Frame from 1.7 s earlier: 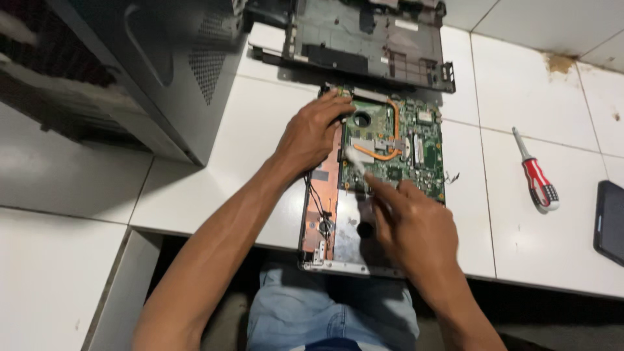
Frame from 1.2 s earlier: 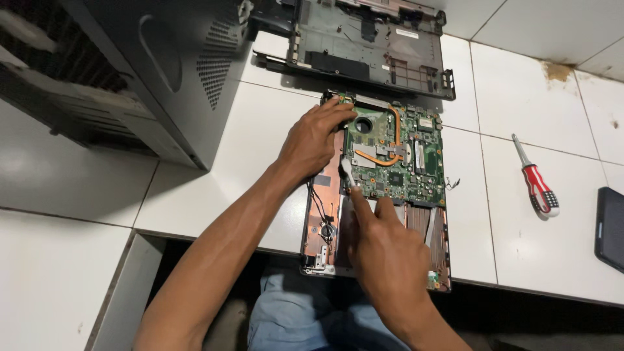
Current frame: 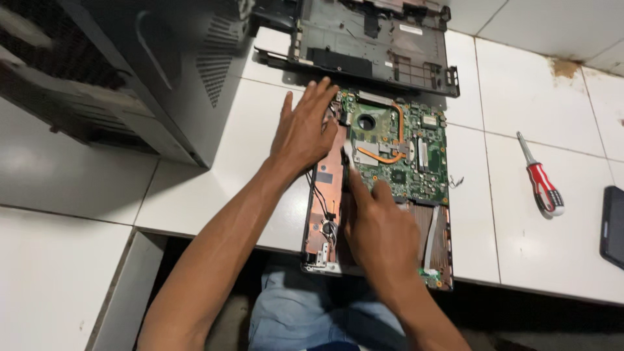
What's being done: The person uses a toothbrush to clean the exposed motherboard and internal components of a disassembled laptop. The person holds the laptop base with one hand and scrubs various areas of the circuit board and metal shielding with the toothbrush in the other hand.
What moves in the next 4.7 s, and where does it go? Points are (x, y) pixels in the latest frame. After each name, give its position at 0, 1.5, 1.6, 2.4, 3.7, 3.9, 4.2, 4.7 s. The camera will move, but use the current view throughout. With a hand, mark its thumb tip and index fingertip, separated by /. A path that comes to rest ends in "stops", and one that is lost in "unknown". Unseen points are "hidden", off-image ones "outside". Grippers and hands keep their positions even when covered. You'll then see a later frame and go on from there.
white and purple toothbrush: (354, 175) (358, 180) (359, 185) (410, 222) (432, 201) (448, 159) (448, 141) (439, 133)
right hand: (353, 207)/(354, 174) (353, 203)/(356, 179) (356, 221)/(358, 180) (411, 250)/(414, 220) (426, 228)/(426, 201) (449, 180)/(449, 156) (446, 157)/(447, 137) (439, 150)/(439, 132)

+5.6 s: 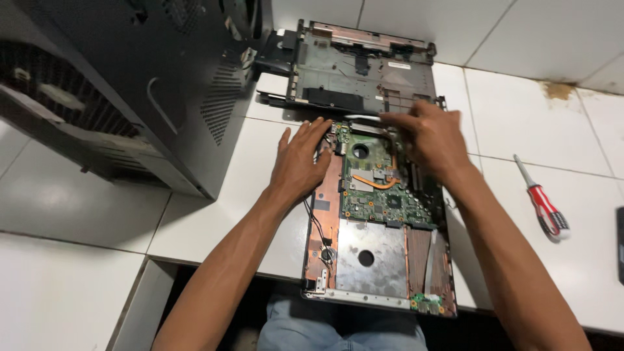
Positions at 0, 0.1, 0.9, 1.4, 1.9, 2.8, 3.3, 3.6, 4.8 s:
white and purple toothbrush: (388, 121) (404, 124) (397, 134) (398, 135) (413, 129) (412, 130) (402, 140) (401, 139) (427, 128)
right hand: (403, 133)/(382, 122) (426, 136)/(405, 126) (411, 141)/(405, 134) (412, 141)/(405, 134) (424, 131)/(421, 127) (421, 136)/(417, 127) (411, 144)/(409, 138) (410, 144)/(407, 136) (440, 132)/(438, 128)

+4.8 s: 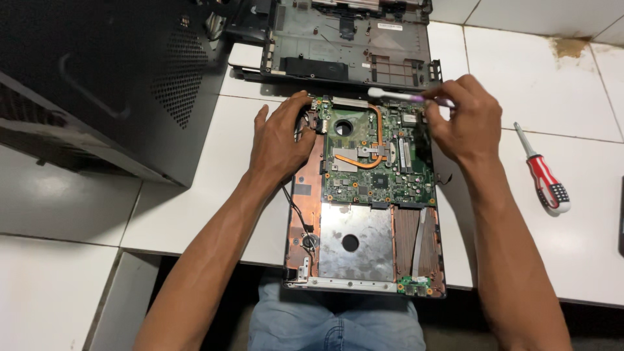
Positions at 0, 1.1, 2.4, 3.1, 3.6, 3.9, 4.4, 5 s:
white and purple toothbrush: (416, 98) (435, 143) (379, 236) (342, 199) (342, 209) (356, 224) (368, 253) (366, 222)
right hand: (431, 103)/(428, 98) (454, 146)/(444, 148) (381, 262)/(385, 245) (345, 218)/(348, 205) (344, 231)/(349, 216) (359, 246)/(363, 235) (375, 276)/(376, 262) (365, 241)/(375, 239)

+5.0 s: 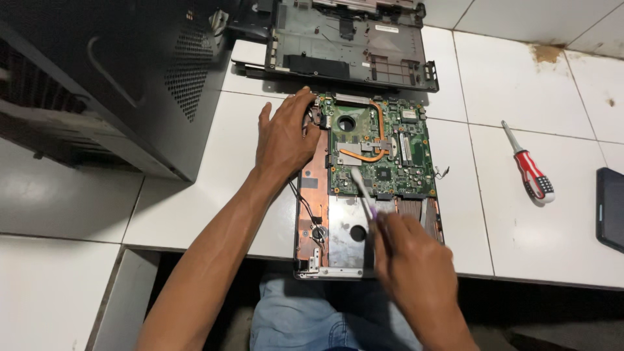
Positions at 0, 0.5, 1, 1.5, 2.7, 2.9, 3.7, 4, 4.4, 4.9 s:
white and purple toothbrush: (373, 212) (346, 205) (348, 187) (354, 188) (429, 219) (431, 212) (416, 188) (415, 202) (412, 196) (405, 170)
right hand: (373, 230)/(383, 228) (348, 227)/(357, 223) (348, 208)/(353, 199) (352, 202)/(365, 203) (428, 239)/(435, 224) (432, 229)/(439, 220) (416, 202)/(425, 200) (413, 211)/(422, 204) (409, 208)/(416, 209) (404, 181)/(410, 179)

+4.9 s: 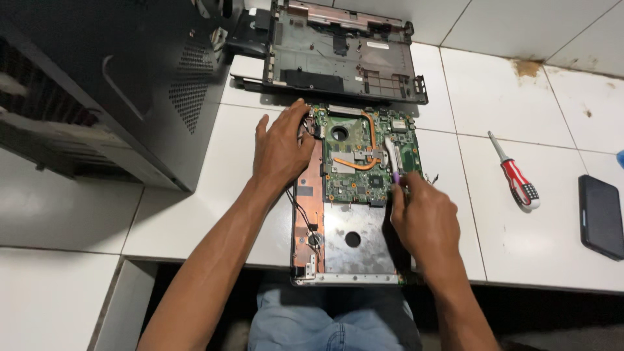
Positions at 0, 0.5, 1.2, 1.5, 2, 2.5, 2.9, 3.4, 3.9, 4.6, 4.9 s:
white and purple toothbrush: (396, 177) (385, 195) (357, 147) (335, 146) (340, 129) (375, 197) (375, 265) (397, 207) (419, 204) (431, 201) (424, 193)
left hand: (306, 137)/(309, 108) (307, 137)/(308, 107) (307, 136)/(309, 107) (307, 137)/(310, 108) (306, 135)/(300, 97) (307, 136)/(309, 105) (313, 130)/(308, 92) (343, 157)/(345, 131) stops
right hand: (395, 188)/(401, 186) (387, 210)/(392, 206) (358, 158)/(361, 151) (341, 156)/(340, 149) (341, 143)/(346, 138) (383, 212)/(380, 201) (388, 275)/(370, 260) (416, 234)/(402, 203) (428, 228)/(420, 200) (443, 227)/(436, 199) (434, 217)/(427, 191)

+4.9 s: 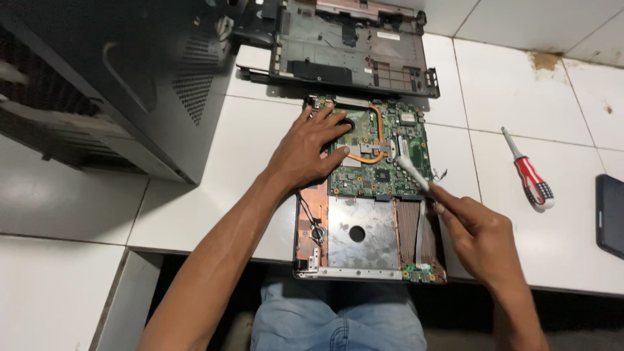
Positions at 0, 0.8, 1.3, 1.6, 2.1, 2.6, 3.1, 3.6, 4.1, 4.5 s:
white and purple toothbrush: (431, 188) (422, 117) (440, 109) (439, 111) (431, 119) (433, 141) (433, 129) (427, 146) (429, 131) (420, 142)
right hand: (441, 213)/(434, 186) (422, 107)/(442, 115) (439, 102)/(454, 107) (443, 107)/(448, 106) (433, 118)/(438, 116) (434, 130)/(445, 133) (436, 118)/(446, 125) (426, 132)/(439, 139) (435, 115)/(448, 127) (419, 123)/(434, 136)

